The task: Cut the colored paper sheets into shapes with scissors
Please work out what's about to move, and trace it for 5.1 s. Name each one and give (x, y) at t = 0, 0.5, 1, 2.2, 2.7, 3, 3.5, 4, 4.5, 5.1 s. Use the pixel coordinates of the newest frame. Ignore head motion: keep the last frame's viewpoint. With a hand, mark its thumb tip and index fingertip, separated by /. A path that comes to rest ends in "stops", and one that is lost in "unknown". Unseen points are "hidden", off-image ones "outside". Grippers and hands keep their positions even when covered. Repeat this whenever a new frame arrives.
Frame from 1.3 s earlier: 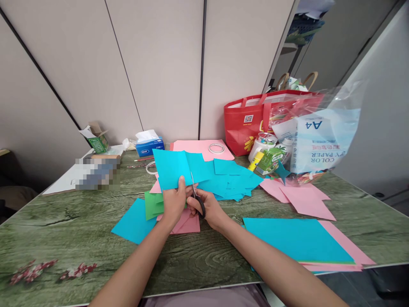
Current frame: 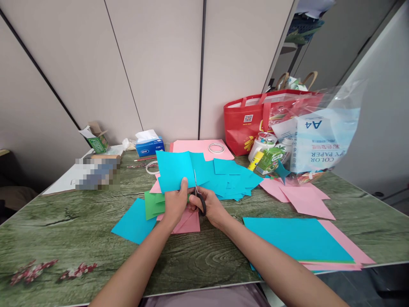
blue paper sheet: (177, 171) (177, 171) (177, 171) (177, 171) (177, 171) (177, 172) (177, 172) (177, 172) (177, 172) (160, 171)
left hand: (186, 178)/(186, 183) (186, 178)/(185, 177) (186, 179)/(186, 180) (186, 179)/(185, 183) (186, 178)/(186, 181) (187, 179)/(185, 185) (187, 180)/(186, 185) (187, 180)/(185, 182) (187, 179)/(185, 184) (173, 175)/(168, 183)
right hand: (188, 198)/(187, 195) (188, 198)/(190, 195) (189, 197)/(191, 195) (190, 195)/(191, 196) (190, 194)/(191, 196) (190, 194)/(192, 195) (189, 196)/(193, 195) (191, 194)/(193, 197) (191, 193)/(193, 197) (193, 194)/(198, 187)

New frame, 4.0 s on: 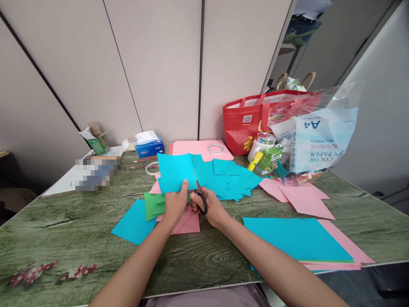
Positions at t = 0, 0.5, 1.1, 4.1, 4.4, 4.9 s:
blue paper sheet: (176, 172) (176, 173) (159, 172) hidden hidden hidden
left hand: (186, 180)/(185, 182) (186, 180)/(185, 184) (173, 176)/(167, 184) (185, 183)/(184, 185) (184, 183)/(185, 188) unknown
right hand: (190, 194)/(193, 197) (190, 194)/(192, 198) (193, 194)/(197, 187) (185, 206)/(181, 199) stops

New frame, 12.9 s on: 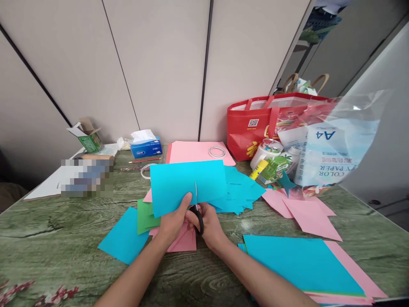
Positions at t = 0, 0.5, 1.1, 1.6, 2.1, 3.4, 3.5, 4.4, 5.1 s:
black-handled scissors: (197, 211) (199, 211) (200, 210) (200, 209) (201, 210) (205, 201) (205, 201) (242, 190) (255, 186)
blue paper sheet: (184, 187) (185, 187) (186, 186) (186, 186) (187, 186) (173, 186) (173, 185) (218, 167) (231, 165)
right hand: (182, 215)/(189, 209) (182, 213)/(192, 218) (183, 212)/(193, 215) (184, 211)/(194, 219) (185, 212)/(194, 222) (193, 200)/(195, 196) (193, 199)/(195, 197) (231, 184)/(236, 183) (248, 177)/(252, 177)

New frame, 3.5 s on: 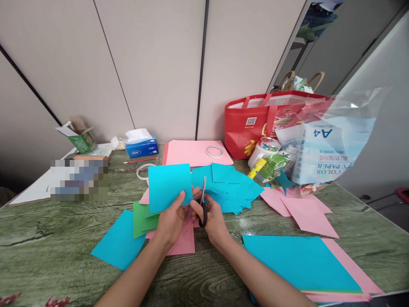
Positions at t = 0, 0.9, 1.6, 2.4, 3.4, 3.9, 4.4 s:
black-handled scissors: (203, 203) (241, 191) (254, 186) (220, 189) (206, 210) (202, 204) (198, 204)
blue paper sheet: (170, 187) (216, 167) (230, 165) hidden hidden hidden hidden
blue paper sheet: hidden (167, 187) (165, 188) (185, 188) (185, 182) (175, 175) (182, 177)
left hand: (189, 190)/(196, 188) (179, 198)/(175, 183) (170, 197)/(169, 184) (176, 190)/(161, 173) (203, 219)/(198, 187) (177, 184)/(172, 189) (175, 195)/(166, 202)
right hand: (191, 201)/(193, 198) (230, 184)/(235, 183) (247, 178)/(251, 177) (208, 187)/(212, 180) (204, 206)/(200, 196) (212, 205)/(195, 198) (207, 205)/(192, 200)

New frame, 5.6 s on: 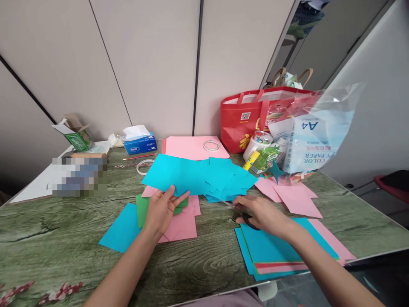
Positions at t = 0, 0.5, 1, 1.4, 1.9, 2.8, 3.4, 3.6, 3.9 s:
black-handled scissors: (242, 213) (248, 224) (248, 218) (210, 175) (185, 195) (192, 197) stops
blue paper sheet: (177, 175) (186, 176) (179, 174) (173, 175) (153, 164) (175, 169) (177, 171) stops
left hand: (175, 185)/(165, 199) (185, 189)/(172, 201) (183, 183)/(172, 199) (178, 185)/(175, 179) (163, 169)/(163, 167) (184, 176)/(183, 183) (185, 178)/(184, 181) stops
right hand: (238, 217)/(236, 211) (244, 228)/(242, 219) (235, 216)/(237, 205) (197, 175)/(205, 170) (176, 207)/(175, 198) (183, 205)/(185, 202) stops

